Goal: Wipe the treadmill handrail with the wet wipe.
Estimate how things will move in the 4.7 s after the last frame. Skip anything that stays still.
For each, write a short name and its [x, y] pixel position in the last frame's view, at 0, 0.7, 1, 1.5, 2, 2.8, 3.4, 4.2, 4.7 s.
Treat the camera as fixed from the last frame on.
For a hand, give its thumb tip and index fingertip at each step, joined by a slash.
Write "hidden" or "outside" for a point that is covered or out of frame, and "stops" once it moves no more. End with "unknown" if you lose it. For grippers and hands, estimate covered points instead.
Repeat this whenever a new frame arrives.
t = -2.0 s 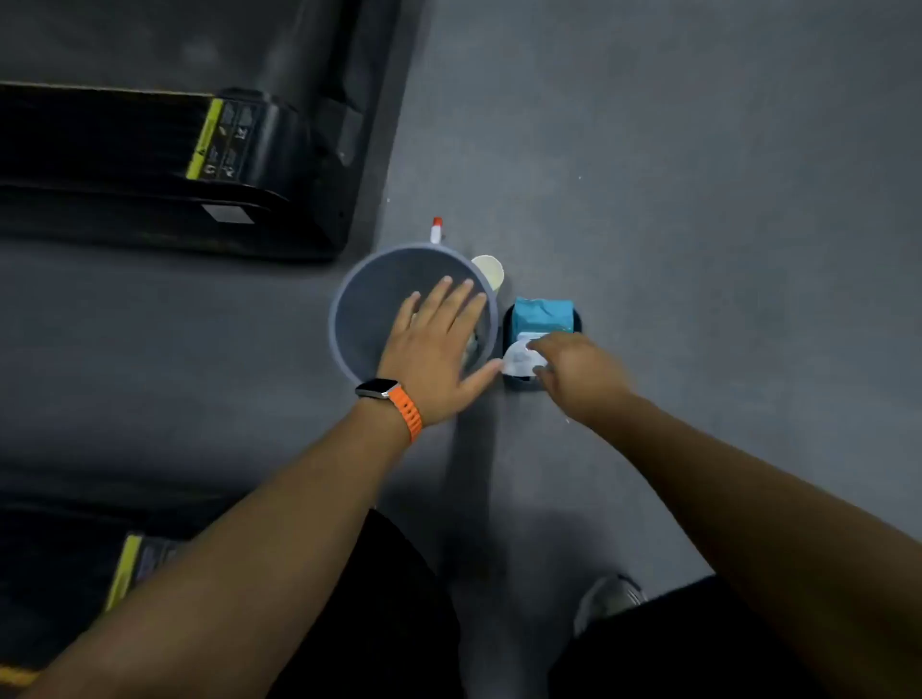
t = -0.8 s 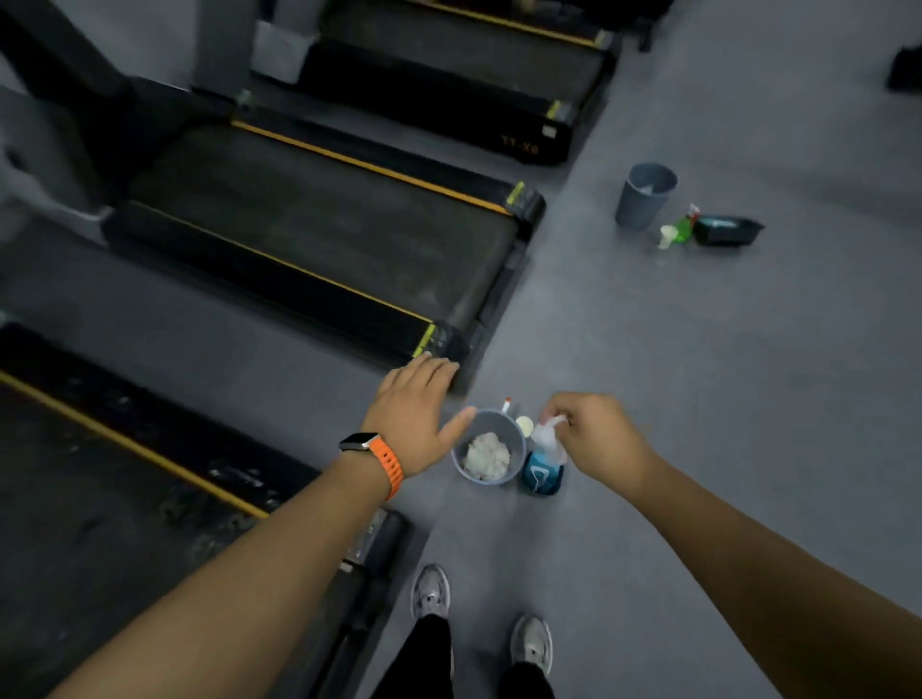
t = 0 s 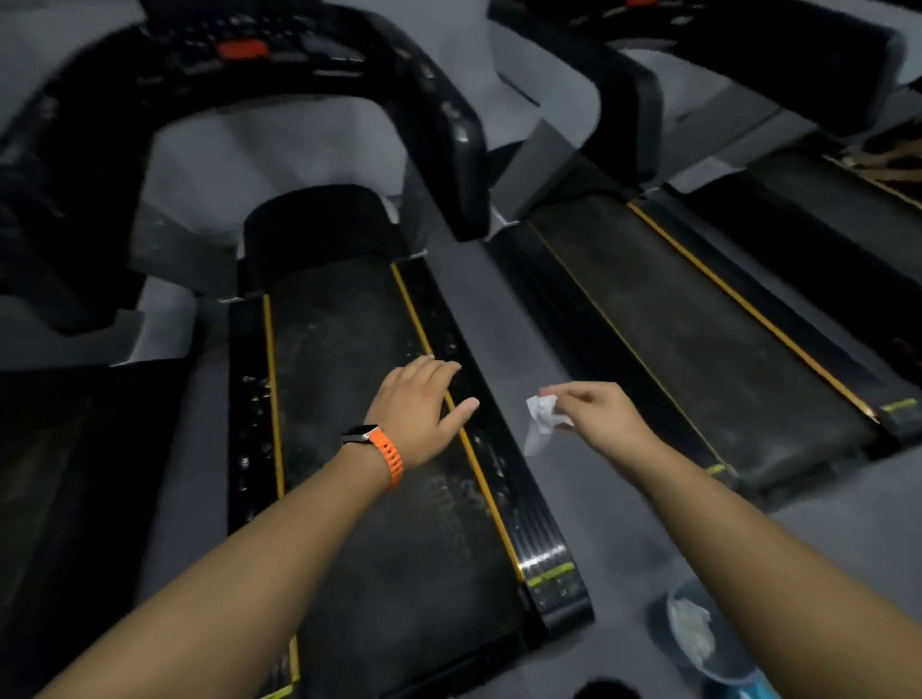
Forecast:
white wet wipe: [542, 418] [406, 211] [406, 114] [462, 95] [497, 124] [483, 130] [494, 125] [493, 149] [469, 154]
left hand: [473, 397]/[455, 365] [346, 179]/[337, 180] [342, 86]/[338, 94] [415, 70]/[432, 70] [468, 112]/[493, 113] [457, 128]/[483, 126] stops
right hand: [558, 405]/[539, 400] [408, 200]/[412, 200] [411, 119]/[408, 99] [468, 99]/[465, 84] [497, 132]/[494, 117] [454, 124]/[482, 140] [467, 110]/[499, 141] [477, 134]/[502, 159] [451, 133]/[481, 168]

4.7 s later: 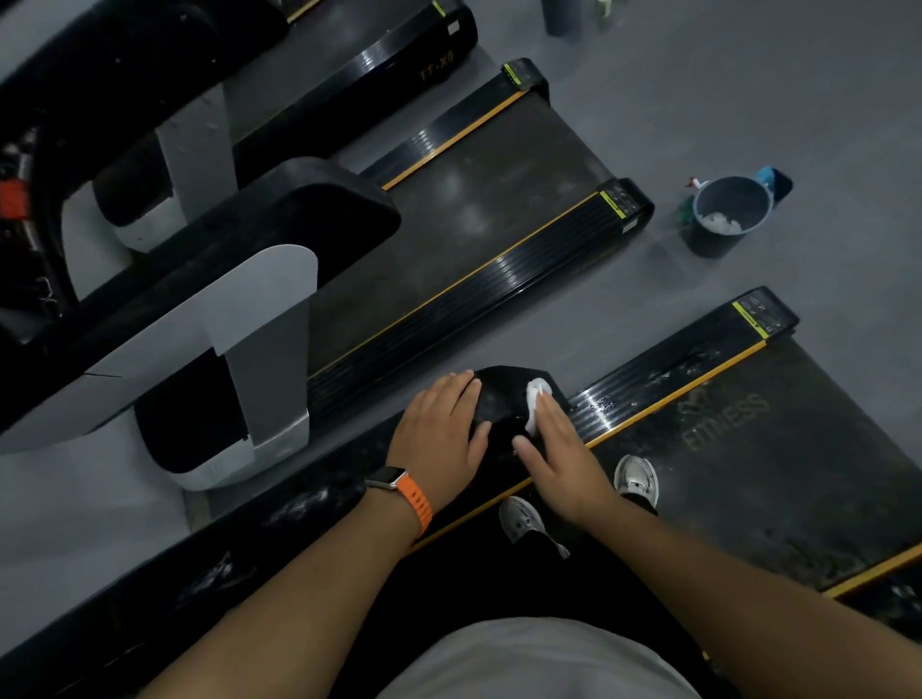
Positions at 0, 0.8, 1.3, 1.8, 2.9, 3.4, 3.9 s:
white wet wipe: [536, 401] [539, 391] [537, 389] [522, 371] [528, 373] [518, 371] [517, 387]
right hand: [515, 433]/[533, 384] [519, 414]/[531, 377] [522, 419]/[535, 380] [513, 398]/[517, 363] [518, 402]/[525, 365] [510, 412]/[516, 367] [507, 441]/[516, 387]

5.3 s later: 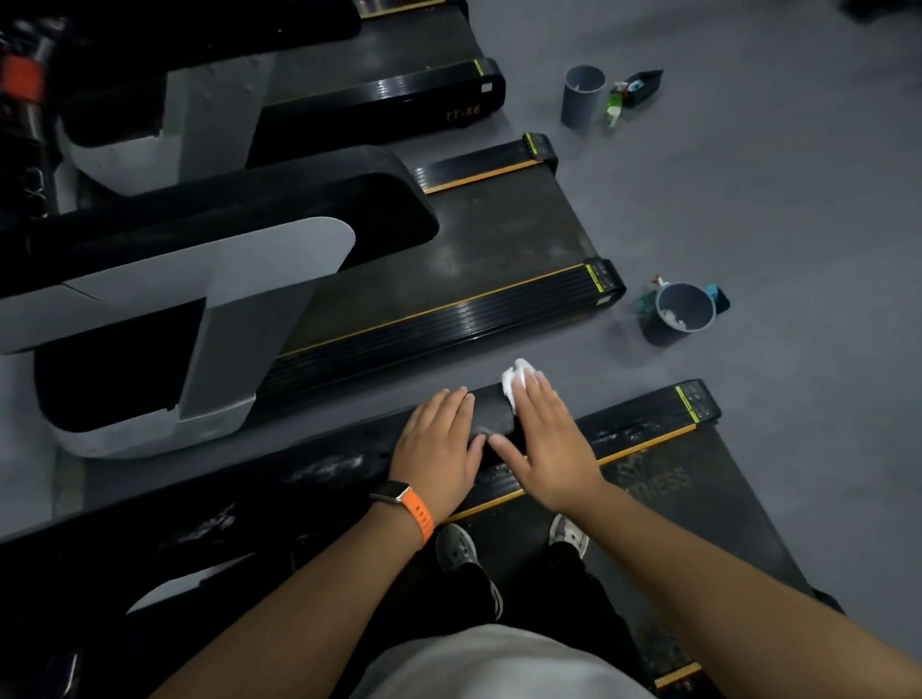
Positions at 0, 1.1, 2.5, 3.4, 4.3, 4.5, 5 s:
white wet wipe: [517, 379] [511, 388] [545, 393] [495, 404] [543, 392] [530, 388] [567, 410]
left hand: [477, 438]/[463, 398] [467, 438]/[446, 401] [466, 436]/[447, 401] [435, 448]/[414, 414] [474, 434]/[455, 401] [483, 433]/[463, 400] [480, 434]/[462, 398]
right hand: [492, 432]/[513, 374] [496, 453]/[511, 387] [518, 448]/[541, 389] [488, 481]/[501, 414] [514, 441]/[534, 386] [511, 433]/[525, 376] [548, 444]/[558, 404]

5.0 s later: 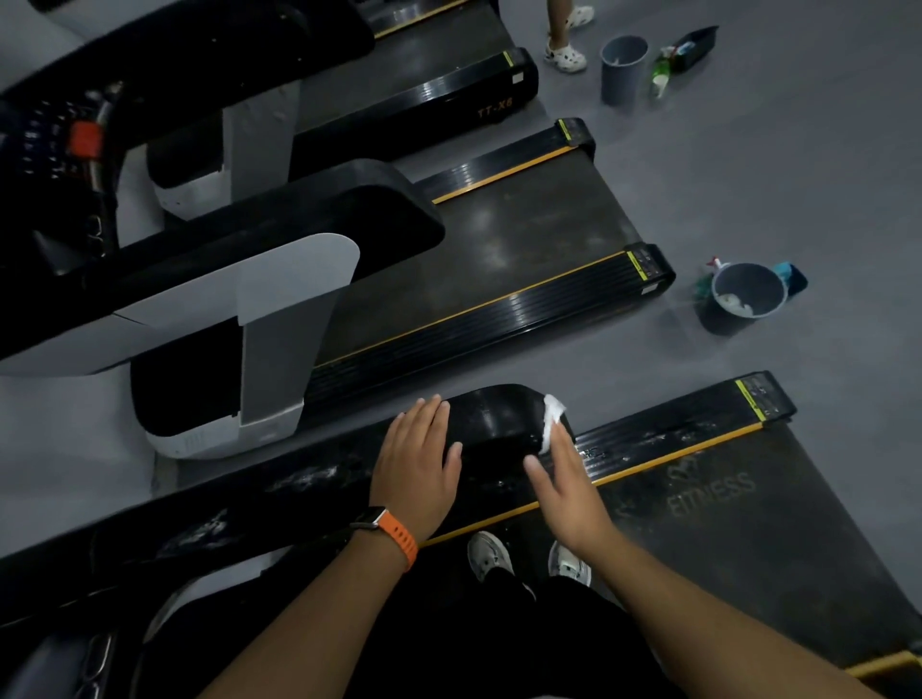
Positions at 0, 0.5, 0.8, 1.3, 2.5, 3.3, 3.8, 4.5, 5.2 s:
white wet wipe: [552, 418] [548, 411] [493, 395] [419, 408] [425, 415] [426, 445] [437, 434] [388, 428] [388, 455]
left hand: [454, 444]/[440, 407] [451, 444]/[437, 403] [426, 455]/[413, 421] [369, 474]/[360, 436] [360, 477]/[358, 430] [358, 479]/[357, 430] [359, 478]/[358, 433] [354, 480]/[348, 442] [341, 482]/[332, 444]
right hand: [526, 454]/[546, 411] [529, 431]/[546, 397] [464, 475]/[490, 401] [400, 480]/[420, 407] [413, 455]/[429, 413] [406, 516]/[425, 452] [402, 505]/[429, 440] [369, 503]/[383, 432] [383, 537]/[387, 465]

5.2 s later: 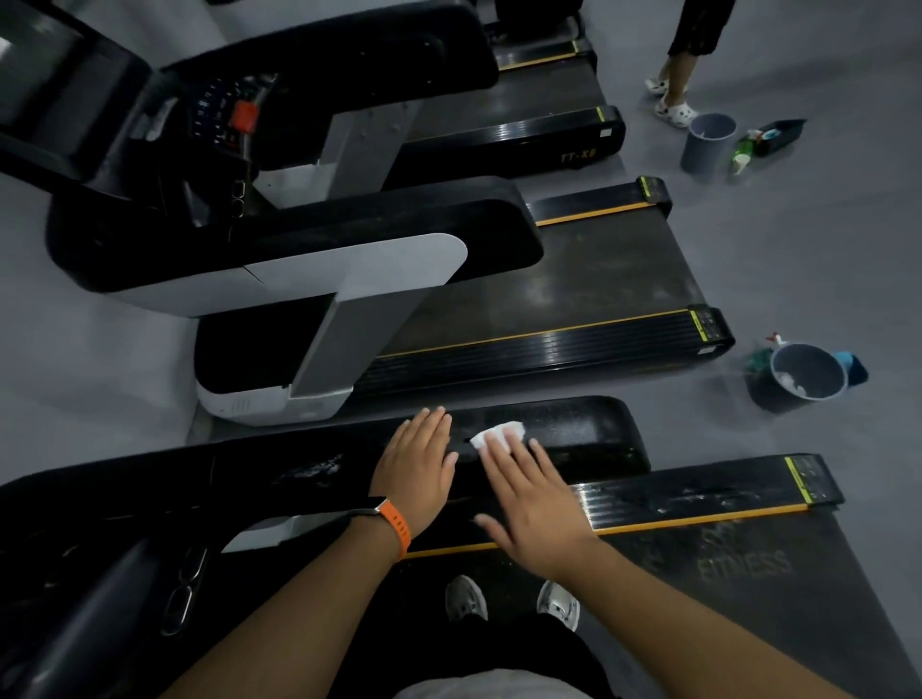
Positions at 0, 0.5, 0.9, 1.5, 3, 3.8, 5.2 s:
white wet wipe: [497, 437] [499, 417] [496, 408] [497, 433] [454, 412] [463, 437] [430, 425]
left hand: [452, 452]/[443, 418] [426, 455]/[420, 418] [409, 455]/[412, 414] [408, 462]/[414, 423] [407, 456]/[408, 413] [380, 459]/[387, 416] [363, 462]/[373, 426]
right hand: [483, 510]/[494, 446] [486, 471]/[494, 420] [467, 446]/[489, 401] [465, 483]/[490, 434] [421, 461]/[446, 408] [437, 488]/[459, 434] [401, 466]/[428, 419]

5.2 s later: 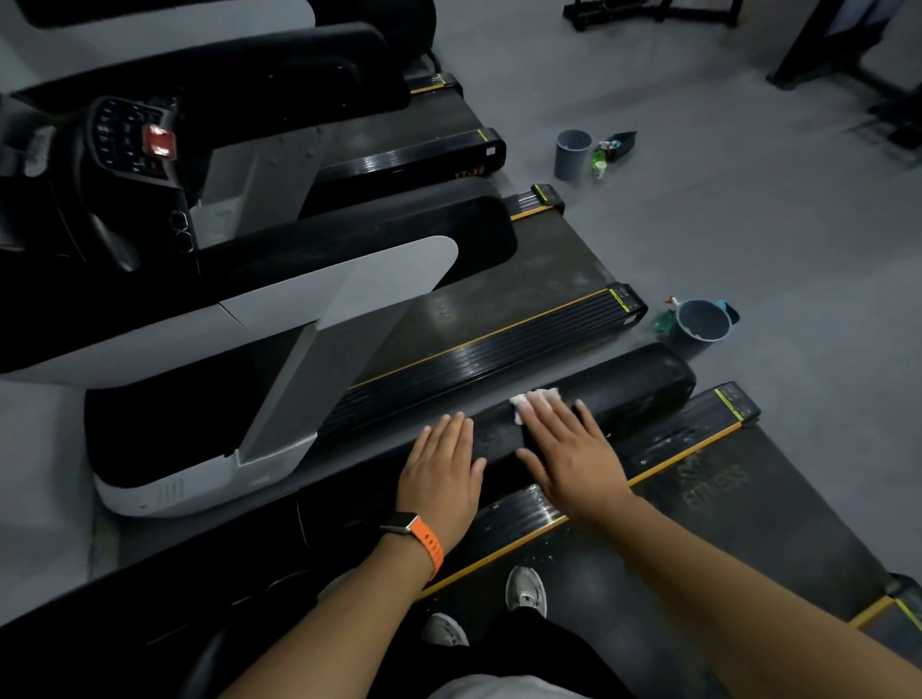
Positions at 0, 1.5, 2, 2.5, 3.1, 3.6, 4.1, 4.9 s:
white wet wipe: [534, 402] [533, 401] [524, 426] [502, 415] [486, 416] [495, 442] [499, 429] [482, 408]
left hand: [479, 458]/[464, 424] [479, 463]/[463, 427] [468, 464]/[449, 424] [434, 482]/[416, 445] stops
right hand: [520, 450]/[525, 399] [506, 452]/[520, 398] [508, 485]/[519, 429] [493, 465]/[496, 411] [471, 474]/[476, 418] [491, 508]/[493, 447] [496, 483]/[496, 424] [471, 457]/[482, 405]

